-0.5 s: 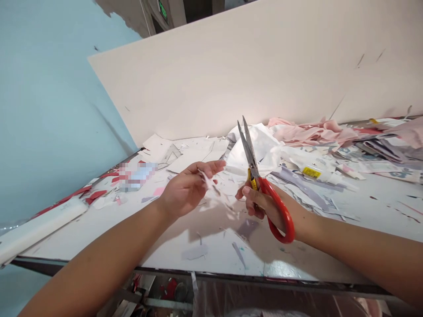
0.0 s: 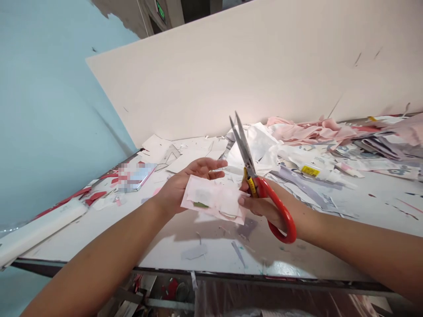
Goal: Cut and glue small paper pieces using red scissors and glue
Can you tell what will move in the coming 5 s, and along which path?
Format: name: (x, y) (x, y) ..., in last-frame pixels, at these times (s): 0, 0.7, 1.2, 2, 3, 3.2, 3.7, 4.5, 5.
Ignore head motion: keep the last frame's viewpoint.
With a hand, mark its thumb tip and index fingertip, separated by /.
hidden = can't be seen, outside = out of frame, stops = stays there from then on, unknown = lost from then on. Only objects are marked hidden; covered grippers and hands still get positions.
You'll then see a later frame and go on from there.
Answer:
red-handled scissors: (256, 180) (266, 173) (260, 176) (260, 176) (268, 175) (261, 181) (259, 183) stops
small purple paper piece with flower print: (213, 199) (222, 180) (216, 167) (227, 184) (203, 175) (202, 174) (202, 176) (207, 179) (208, 179)
left hand: (208, 177)/(212, 170) (227, 190)/(228, 199) (224, 181)/(224, 186) (216, 185)/(220, 173) (202, 162)/(199, 164) (200, 162)/(196, 161) (200, 165)/(197, 163) (205, 170)/(203, 167) (207, 171)/(204, 168)
right hand: (238, 198)/(244, 193) (242, 186)/(248, 187) (240, 187)/(245, 196) (237, 195)/(242, 182) (253, 186)/(257, 185) (248, 200)/(266, 193) (251, 202)/(269, 191) (251, 202)/(271, 193) (249, 201)/(270, 195)

